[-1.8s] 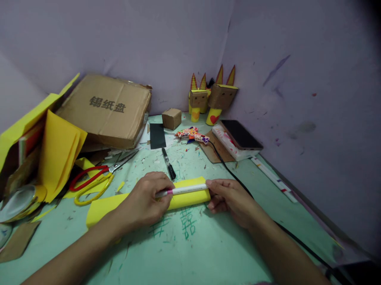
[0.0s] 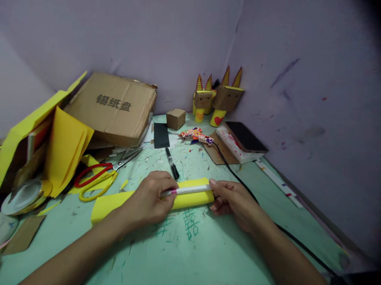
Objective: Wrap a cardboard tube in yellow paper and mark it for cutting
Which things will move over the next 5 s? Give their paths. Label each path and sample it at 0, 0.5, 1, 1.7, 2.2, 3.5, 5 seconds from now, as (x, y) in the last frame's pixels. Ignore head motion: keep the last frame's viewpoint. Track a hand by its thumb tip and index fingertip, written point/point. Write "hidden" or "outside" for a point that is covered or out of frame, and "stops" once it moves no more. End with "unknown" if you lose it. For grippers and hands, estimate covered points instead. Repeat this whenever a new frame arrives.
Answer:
white marker with pink band: (186, 190) (186, 190) (186, 191) (143, 196) (145, 200) (148, 199) (148, 199)
left hand: (174, 191)/(178, 196) (174, 192)/(179, 196) (174, 192)/(179, 196) (128, 201)/(133, 202) (131, 203)/(135, 202) (132, 202)/(139, 204) (132, 202)/(139, 204)
right hand: (206, 181)/(208, 193) (206, 180)/(207, 192) (205, 181)/(207, 193) (209, 176)/(205, 190) (207, 177)/(206, 191) (206, 179)/(209, 190) (180, 153)/(177, 158)

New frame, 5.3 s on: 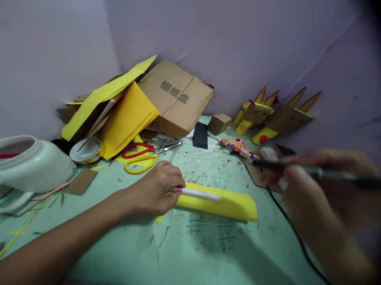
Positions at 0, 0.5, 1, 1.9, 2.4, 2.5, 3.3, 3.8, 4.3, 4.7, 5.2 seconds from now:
yellow paper-wrapped tube: (198, 198) (196, 198) (198, 199) (179, 195) (176, 193) (177, 193) (192, 197) stops
white marker with pink band: (195, 194) (194, 193) (194, 194) (175, 180) (156, 186) (156, 187) (154, 188) stops
black pen: (318, 173) (225, 233) (219, 231) (249, 220) (239, 216) (240, 216) (189, 210) stops
left hand: (179, 190)/(184, 194) (178, 191)/(183, 195) (177, 193)/(182, 195) (160, 177)/(166, 179) (140, 184)/(148, 184) (142, 184)/(149, 185) (140, 185)/(147, 189) (129, 185)/(145, 180) (133, 186)/(140, 184) (133, 191)/(140, 188) (142, 190)/(145, 189)
right hand: (223, 168)/(218, 164) (200, 214)/(196, 218) (195, 211)/(194, 213) (221, 215)/(230, 194) (217, 212)/(225, 193) (217, 211)/(225, 192) (181, 191)/(175, 190) (181, 192)/(176, 192) stops

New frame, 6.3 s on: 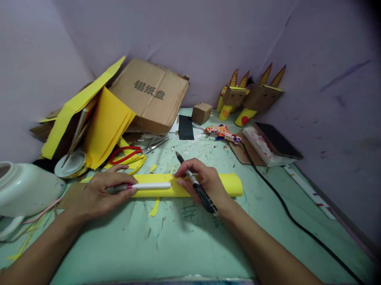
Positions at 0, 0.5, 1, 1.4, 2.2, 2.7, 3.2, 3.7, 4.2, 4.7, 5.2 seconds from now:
white marker with pink band: (145, 187) (144, 187) (145, 187) (145, 187) (145, 188) (145, 188) (148, 158) (189, 140) (194, 142) (197, 146) (197, 146)
black pen: (196, 184) (190, 188) (190, 189) (189, 191) (188, 191) (188, 191) (271, 161) (229, 156) (198, 146) (209, 153) (210, 150)
left hand: (134, 188)/(137, 185) (135, 187)/(138, 186) (135, 187)/(138, 188) (130, 189)/(139, 187) (127, 191)/(141, 187) (130, 189)/(141, 185) (138, 162)/(144, 157) (178, 146)/(183, 144) (191, 148)/(195, 142) (155, 146)/(157, 142) (131, 173)/(129, 192)
right hand: (180, 180)/(180, 176) (173, 184)/(174, 181) (174, 185)/(173, 182) (171, 185)/(173, 182) (171, 185)/(172, 182) (171, 185)/(172, 182) (241, 151)/(247, 143) (228, 152)/(224, 143) (205, 148)/(200, 142) (219, 152)/(214, 149) (241, 170)/(240, 170)

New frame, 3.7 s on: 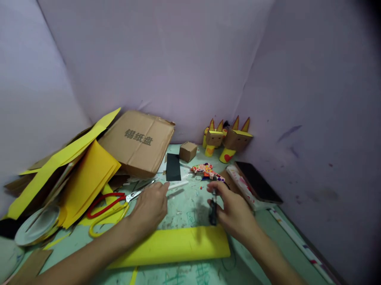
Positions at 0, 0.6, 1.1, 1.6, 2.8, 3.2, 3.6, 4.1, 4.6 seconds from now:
yellow paper-wrapped tube: (170, 246) (170, 246) (170, 246) (167, 246) (173, 242) (176, 230) (178, 222) (172, 226) (173, 227)
white marker with pink band: (174, 186) (180, 187) (182, 192) stops
black pen: (213, 207) (185, 190) (195, 195) (193, 198) stops
left hand: (163, 194)/(169, 189) (177, 195)/(182, 185) (136, 203)/(140, 195) (108, 236)/(102, 262) (124, 244)/(114, 261) (124, 228)/(123, 234) (121, 242)/(122, 234) (127, 227)/(125, 225) (130, 229)/(128, 231)
right hand: (212, 201)/(207, 190) (191, 193)/(187, 186) (205, 197)/(201, 192) (226, 223)/(227, 219) (215, 238)/(219, 220) (219, 244)/(225, 241) (235, 224)/(241, 205) (219, 227)/(226, 212) (214, 238)/(221, 222)

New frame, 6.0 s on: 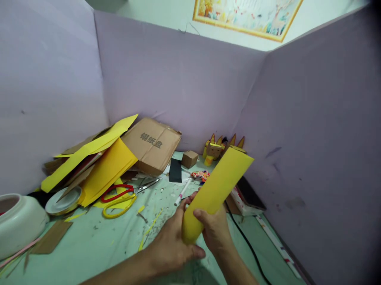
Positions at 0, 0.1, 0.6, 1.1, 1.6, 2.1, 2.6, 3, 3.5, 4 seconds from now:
yellow paper-wrapped tube: (215, 192) (212, 196) (202, 205) (200, 205) (207, 219) (211, 224) (204, 226) (205, 215) (203, 213) (222, 233)
left hand: (202, 253)/(194, 203) (197, 250)/(199, 221) (200, 250)/(197, 234) (196, 231)/(195, 232) (205, 243)/(200, 241) (212, 254)/(206, 241) (210, 274)/(202, 239) (208, 265)/(199, 235) (211, 263)/(201, 255) outside
right hand: (192, 210)/(194, 199) (187, 212)/(191, 204) (194, 206)/(195, 194) (189, 212)/(187, 203) (207, 199)/(205, 191) (218, 196)/(213, 189) (208, 197)/(210, 194) (203, 201)/(201, 199) (199, 206)/(197, 197) (233, 189)/(231, 181)

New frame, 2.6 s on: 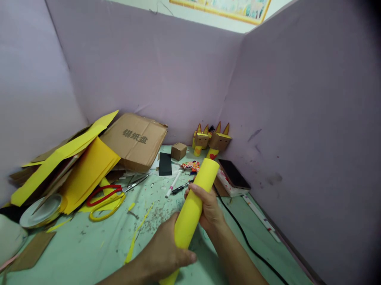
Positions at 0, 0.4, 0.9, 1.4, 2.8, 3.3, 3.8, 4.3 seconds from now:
yellow paper-wrapped tube: (190, 214) (192, 203) (189, 202) (207, 217) (178, 231) (173, 226) (180, 226) (190, 226)
left hand: (197, 256)/(191, 226) (195, 248)/(188, 223) (198, 246)/(191, 241) outside/(193, 273) (143, 206)/(141, 210) (131, 197)/(131, 207) unknown
right hand: (193, 185)/(195, 183) (187, 190)/(187, 188) (183, 196)/(183, 187) (216, 174)/(215, 168) (175, 248)/(169, 222) (172, 232)/(168, 222) (175, 229)/(168, 217) (172, 226)/(175, 213)

